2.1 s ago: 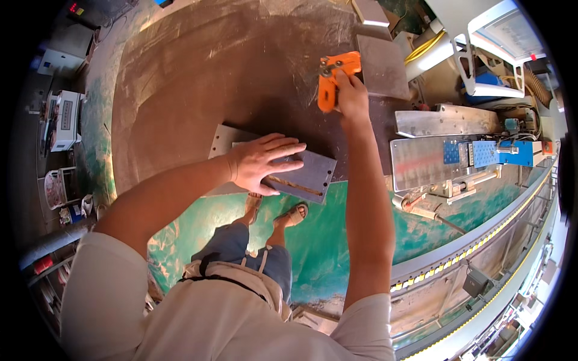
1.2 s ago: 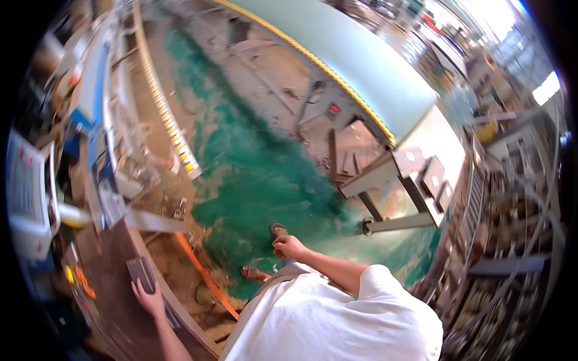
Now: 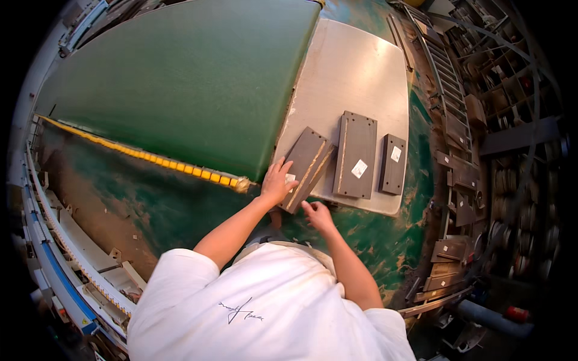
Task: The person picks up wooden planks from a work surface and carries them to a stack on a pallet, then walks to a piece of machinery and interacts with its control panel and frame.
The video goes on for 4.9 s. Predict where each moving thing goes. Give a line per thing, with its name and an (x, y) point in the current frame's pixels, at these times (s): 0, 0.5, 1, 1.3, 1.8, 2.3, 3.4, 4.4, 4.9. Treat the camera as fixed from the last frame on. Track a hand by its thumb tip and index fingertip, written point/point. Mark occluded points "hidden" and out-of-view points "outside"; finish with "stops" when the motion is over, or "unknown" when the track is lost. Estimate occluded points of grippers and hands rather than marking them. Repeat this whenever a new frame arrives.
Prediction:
dark grooved plank with white label: (302, 169) (310, 149) (356, 150) (359, 148) (363, 144) stops
dark grooved plank with white label: (323, 161) (324, 151) (366, 154) (367, 152) (374, 148) hidden hidden hidden hidden
left hand: (296, 182)/(289, 161) (305, 162)/(287, 143) (340, 159)/(321, 147) (346, 152)/(334, 146) (354, 154)/(334, 140) (360, 151)/(338, 139) (362, 149)/(342, 137) (361, 152)/(342, 137) (349, 143)/(343, 143)
right hand: (303, 202)/(306, 208) (320, 170)/(320, 180) (368, 162)/(374, 158) (362, 159)/(367, 154) (370, 155)/(373, 151) (373, 155)/(377, 150) stops

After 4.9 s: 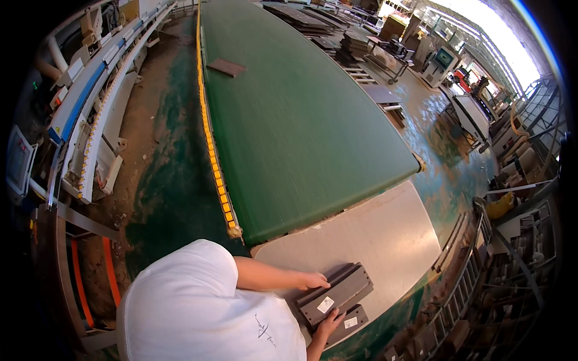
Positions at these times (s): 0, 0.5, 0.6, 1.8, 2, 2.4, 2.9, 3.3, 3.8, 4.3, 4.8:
wide dark grooved plank: (226, 68) (226, 68) (226, 68) (226, 68) (226, 68) (290, 177) (361, 293) (369, 317) (343, 298) (331, 292) hidden
left hand: (329, 286)/(326, 282) (269, 203)/(267, 184) (254, 192)/(252, 176) (245, 196)/(247, 185) (249, 188)/(256, 169) (261, 200)/(294, 184) (319, 277)/(333, 246) (336, 301)/(338, 268) (329, 299)/(330, 273) (255, 237)/(255, 246) (178, 151)/(182, 154)
right hand: (337, 309)/(344, 309) (339, 310)/(346, 310) (338, 310)/(345, 309) (341, 311)/(346, 314) (340, 313)/(346, 314) (337, 313)/(343, 315) (335, 308)/(342, 310) (340, 312)/(346, 309) (335, 312)/(346, 309) (314, 284)/(326, 283) (216, 168)/(226, 150)

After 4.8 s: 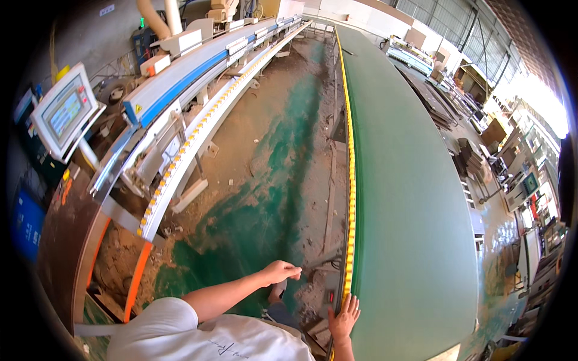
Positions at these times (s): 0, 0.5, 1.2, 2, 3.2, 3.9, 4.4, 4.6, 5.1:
left hand: (299, 272)/(299, 272) (222, 226)/(217, 222) (264, 131)/(262, 132) (278, 98)/(277, 100) (303, 61)/(302, 63) (307, 51)/(305, 53) (312, 41)/(311, 42) (318, 35)/(317, 36) (310, 42)/(309, 43)
right hand: (331, 308)/(352, 295) (338, 203)/(352, 187) (341, 118)/(349, 109) (351, 77)/(353, 82) (344, 52)/(346, 52) unknown

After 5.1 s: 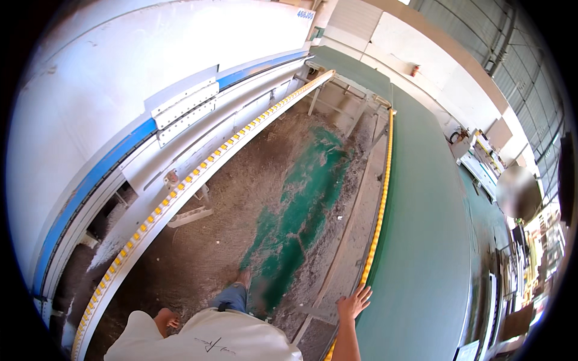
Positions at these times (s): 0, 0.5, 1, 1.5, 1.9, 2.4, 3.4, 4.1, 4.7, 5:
small dark plank with white label: hidden hidden hidden (306, 50) (306, 50) (304, 54) (327, 66) (309, 98) (283, 147) (264, 177)
left hand: (184, 320)/(183, 324) (271, 172)/(267, 171) (282, 147)/(278, 150) (302, 139)/(300, 142) (305, 124)/(306, 126) (342, 107)/(342, 111) (341, 117)/(341, 121) (384, 159)/(394, 163) (370, 201)/(383, 212) (347, 260)/(355, 278)
right hand: (346, 300)/(366, 286) (373, 223)/(387, 210) (372, 144)/(379, 139) (335, 84)/(334, 84) (324, 67)/(322, 65) (308, 56)/(301, 50) (329, 64)/(324, 70) (316, 107)/(311, 110) (290, 151)/(275, 155) (284, 164)/(271, 166)

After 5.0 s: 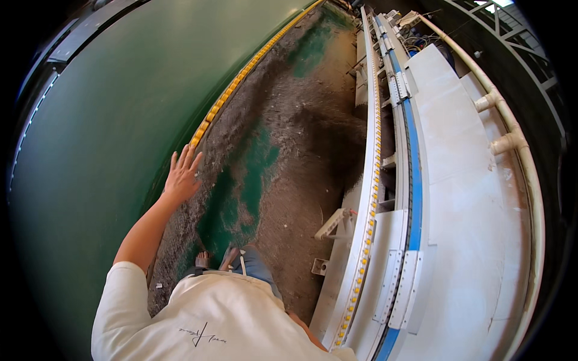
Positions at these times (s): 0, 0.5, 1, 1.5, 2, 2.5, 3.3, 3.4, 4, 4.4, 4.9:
small dark plank with white label: (293, 287) (308, 203) (325, 133) (338, 84) (344, 56) hidden hidden hidden (354, 25) hidden hidden
left hand: (200, 183)/(200, 153) (247, 96)/(252, 78) (288, 47)/(290, 39) (304, 28)/(306, 24) (319, 15)/(321, 13) (324, 8)/(325, 7) (333, 2)/(333, 1) (332, 1)/(332, 0) outside outside outside
right hand: (277, 312)/(285, 307) (305, 206)/(309, 208) (320, 132)/(324, 140) (324, 92)/(326, 101) (343, 53)/(345, 58) (340, 46)/(341, 52) (348, 33)/(349, 37) (345, 32)/(346, 37) (352, 22)/(352, 25) (352, 17)/(353, 20) (351, 15)/(352, 18)

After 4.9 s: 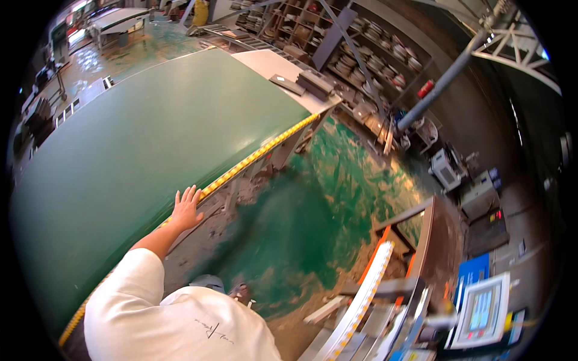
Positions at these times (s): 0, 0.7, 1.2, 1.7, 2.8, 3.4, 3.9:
wide dark grooved plank with white label: (287, 85) (287, 85) (287, 85) (287, 85) (287, 85) (287, 85) (302, 84)
small dark plank with white label: hidden (295, 249) (295, 249) (301, 245) (309, 110) (280, 96) (290, 108)
left hand: (202, 215)/(198, 189) (290, 141)/(292, 124) (300, 111)/(301, 102) (307, 129)/(308, 116) (320, 101)/(316, 103) (295, 89)/(285, 91) (305, 88)/(299, 95)
right hand: (263, 331)/(272, 329) (333, 269)/(330, 269) (309, 235)/(310, 238) (304, 229)/(311, 232) (331, 101)/(326, 102) (298, 87)/(296, 81) (308, 87)/(304, 88)

